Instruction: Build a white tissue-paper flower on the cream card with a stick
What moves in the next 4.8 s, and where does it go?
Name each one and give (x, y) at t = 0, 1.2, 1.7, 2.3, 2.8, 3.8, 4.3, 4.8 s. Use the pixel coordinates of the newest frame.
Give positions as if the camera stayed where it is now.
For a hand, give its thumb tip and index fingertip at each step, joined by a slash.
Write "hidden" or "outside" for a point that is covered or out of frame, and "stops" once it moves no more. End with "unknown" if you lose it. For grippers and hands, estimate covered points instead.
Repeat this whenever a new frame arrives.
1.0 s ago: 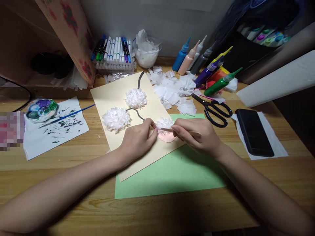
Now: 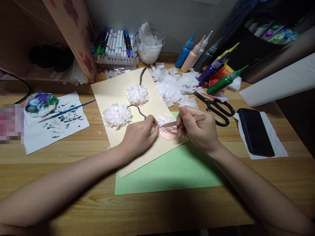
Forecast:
flat wooden stick: (183, 121) (184, 126) (223, 88) (198, 103) (198, 106) (205, 147) (194, 149) (207, 162)
small white tissue piece: hidden hidden hidden (186, 104) (184, 105) (171, 132) (168, 131) (170, 134)
left hand: (157, 126)/(154, 126) (155, 124)/(152, 127) (153, 122)/(150, 130) (151, 121)/(149, 129) (153, 123)/(149, 131) (159, 133)/(156, 135) (158, 129)/(155, 130) (160, 133)/(159, 134)
right hand: (180, 109)/(178, 127) (180, 115)/(180, 132) (218, 82)/(203, 92) (189, 106)/(188, 107) (187, 107)/(188, 107) (218, 149)/(191, 153) (204, 156)/(185, 156) (225, 178)/(194, 168)

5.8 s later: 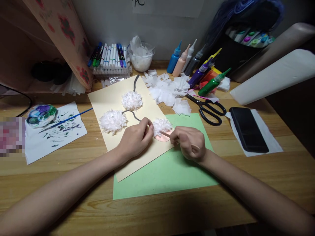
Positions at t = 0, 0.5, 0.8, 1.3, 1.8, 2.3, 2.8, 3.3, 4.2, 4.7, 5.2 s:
flat wooden stick: (179, 140) (181, 126) (188, 147) (177, 135) (179, 137) (182, 141) (184, 142) (178, 135) (198, 121) (181, 134) (173, 116)
right hand: (180, 134)/(173, 147) (186, 108)/(178, 131) (194, 140)/(183, 155) (176, 124)/(172, 141) (177, 129)/(174, 143) (183, 138)/(177, 148) (186, 138)/(179, 151) (179, 129)/(176, 144) (203, 104)/(196, 127) (180, 125)/(179, 142) (167, 101)/(170, 122)

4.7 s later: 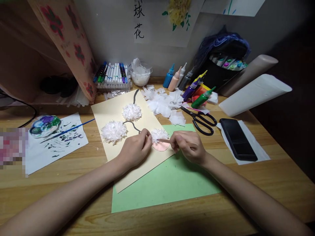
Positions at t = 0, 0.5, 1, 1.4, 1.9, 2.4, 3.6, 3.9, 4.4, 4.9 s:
flat wooden stick: (177, 144) (169, 127) (181, 137) (174, 143) (182, 135) (181, 140) (176, 152) (206, 134) (209, 129) (202, 135)
small white tissue piece: hidden hidden hidden hidden hidden hidden hidden hidden (160, 105) (168, 139)
left hand: (150, 138)/(149, 141) (150, 138)/(148, 141) (149, 138)/(148, 141) (150, 138)/(148, 141) (150, 138)/(149, 140) (155, 143)/(156, 137) (148, 138)/(148, 140) (157, 111)/(154, 111) (160, 102)/(158, 104) (168, 141)/(163, 143)
right hand: (176, 136)/(176, 151) (164, 114)/(167, 133) (184, 125)/(178, 142) (172, 136)/(172, 150) (183, 121)/(177, 138) (187, 128)/(179, 145) (182, 161)/(169, 163) (209, 129)/(193, 137) (206, 123)/(195, 122) (197, 137)/(192, 133)

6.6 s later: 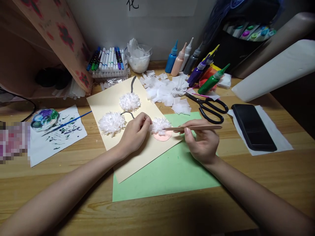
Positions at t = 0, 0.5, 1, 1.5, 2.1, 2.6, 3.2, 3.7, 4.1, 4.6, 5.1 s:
flat wooden stick: (192, 128) (186, 145) (181, 139) (193, 127) (189, 111) (202, 124) (201, 132) (200, 142) (196, 142) (189, 140) (175, 119)
small white tissue piece: hidden hidden hidden hidden (178, 108) (175, 127) (163, 129) (165, 133) (164, 134) (163, 128) hidden
left hand: (150, 118)/(150, 125) (150, 119)/(150, 126) (150, 120)/(150, 126) (150, 119)/(150, 127) (150, 120)/(149, 126) (151, 120)/(150, 127) (151, 121)/(150, 127) (163, 135)/(160, 132) (161, 133)/(158, 133) (154, 124)/(153, 127) (152, 123)/(151, 128)
right hand: (185, 130)/(183, 129) (178, 142)/(171, 144) (175, 138)/(168, 137) (184, 127)/(180, 128) (183, 112)/(180, 112) (186, 128)/(187, 126) (218, 132)/(187, 134) (217, 139)/(190, 149) (210, 139)/(186, 149) (196, 139)/(179, 145) (169, 103)/(168, 125)

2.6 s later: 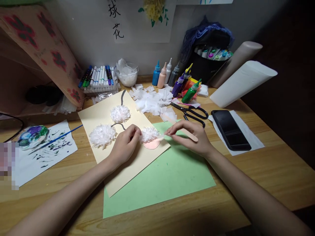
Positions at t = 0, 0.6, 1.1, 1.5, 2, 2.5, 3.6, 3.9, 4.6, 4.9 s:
flat wooden stick: (183, 131) (180, 139) (180, 149) (178, 149) (172, 147) (159, 128) (169, 143) (164, 137) (183, 114) (172, 120)
small white tissue piece: (162, 136) (152, 138) (154, 142) (153, 142) (151, 138) hidden hidden hidden hidden hidden
left hand: (140, 130)/(140, 137) (140, 131)/(140, 137) (152, 144)/(149, 141) (149, 142)/(148, 143) (143, 134)/(143, 137) (141, 133)/(140, 138) (141, 133)/(140, 138) (142, 133)/(140, 139) (141, 134)/(140, 140) (140, 135)/(135, 143)
right hand: (171, 136)/(171, 134) (192, 138)/(170, 142) (191, 145)/(174, 155) (186, 145)/(171, 155) (176, 145)/(165, 152) (152, 116)/(154, 135) (171, 138)/(166, 149) (160, 128)/(159, 141) (177, 116)/(172, 116) (168, 121)/(168, 124)

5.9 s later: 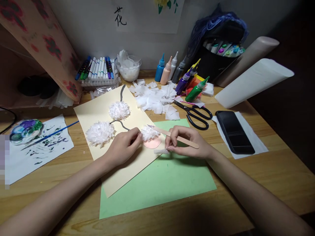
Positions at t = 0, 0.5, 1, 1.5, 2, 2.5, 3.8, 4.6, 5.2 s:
flat wooden stick: (176, 137) (179, 130) (180, 148) (174, 135) (182, 145) (170, 133) (194, 124) (192, 139) (179, 139)
small white tissue piece: (160, 151) (154, 136) (153, 135) (153, 136) hidden hidden hidden hidden hidden
small white tissue piece: hidden hidden hidden hidden hidden hidden (176, 125) (159, 139) (157, 136)
right hand: (169, 150)/(176, 146) (170, 131)/(171, 131) (182, 148)/(173, 155) (172, 124)/(168, 141) (186, 135)/(176, 152) (165, 119)/(165, 138) (183, 129)/(189, 126) (201, 129)/(187, 148) (181, 131)/(176, 146)

